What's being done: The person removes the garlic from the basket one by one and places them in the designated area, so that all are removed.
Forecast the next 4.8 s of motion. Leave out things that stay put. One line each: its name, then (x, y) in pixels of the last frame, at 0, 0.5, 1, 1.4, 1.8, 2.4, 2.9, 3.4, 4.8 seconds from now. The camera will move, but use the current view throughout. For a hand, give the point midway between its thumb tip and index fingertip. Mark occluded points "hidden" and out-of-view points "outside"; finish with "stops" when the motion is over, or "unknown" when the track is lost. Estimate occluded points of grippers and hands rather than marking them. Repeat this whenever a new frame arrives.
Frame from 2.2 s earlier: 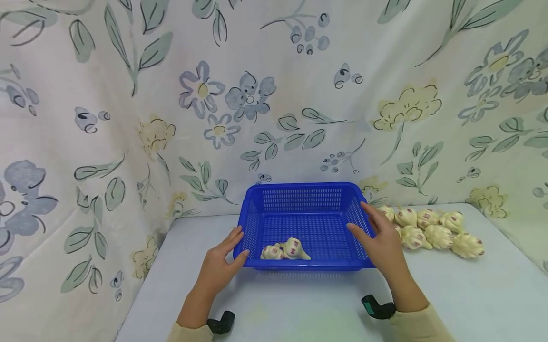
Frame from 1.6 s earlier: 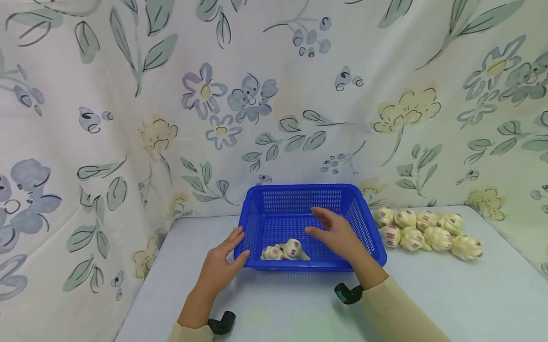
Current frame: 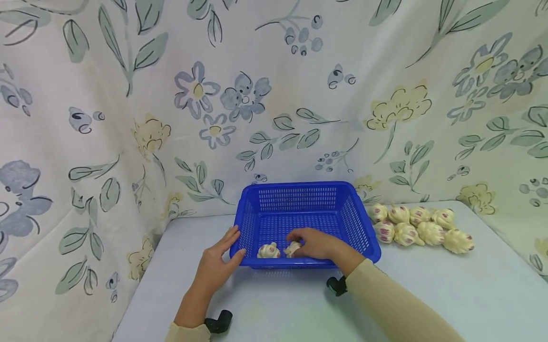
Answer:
white garlic bulb with purple streaks: (294, 249) (296, 246) (296, 246) (294, 239) (298, 227) (367, 207) (399, 231) (397, 245) (395, 251)
right hand: (288, 250) (293, 246) (291, 248) (289, 238) (293, 226) (367, 203) (395, 226) (393, 243) (394, 239)

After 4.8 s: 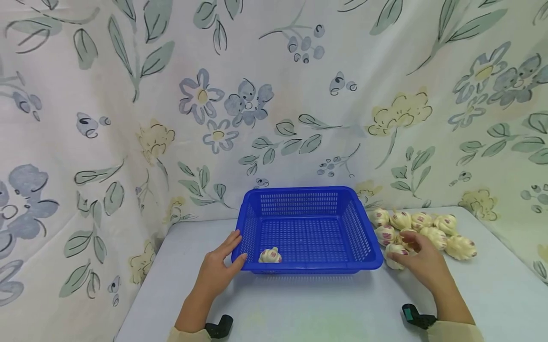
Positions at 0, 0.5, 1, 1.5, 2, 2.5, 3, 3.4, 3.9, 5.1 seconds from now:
white garlic bulb with purple streaks: (270, 256) (270, 256) (270, 256) (268, 257) (268, 257) (272, 254) (272, 247) (273, 244) (295, 227) (413, 234)
right hand: (395, 244) (346, 229) (272, 240) (266, 256) (265, 258) (267, 256) (263, 245) (263, 242) (288, 223) (414, 226)

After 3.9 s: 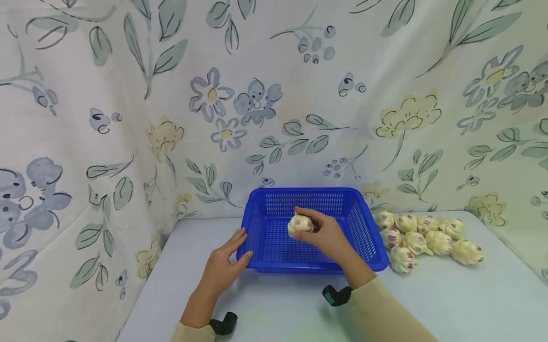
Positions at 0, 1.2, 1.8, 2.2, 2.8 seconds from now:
white garlic bulb with purple streaks: (301, 227) (419, 237) (433, 256) (431, 260) hidden
right hand: (294, 222) (421, 229) (440, 248) (436, 251) unknown

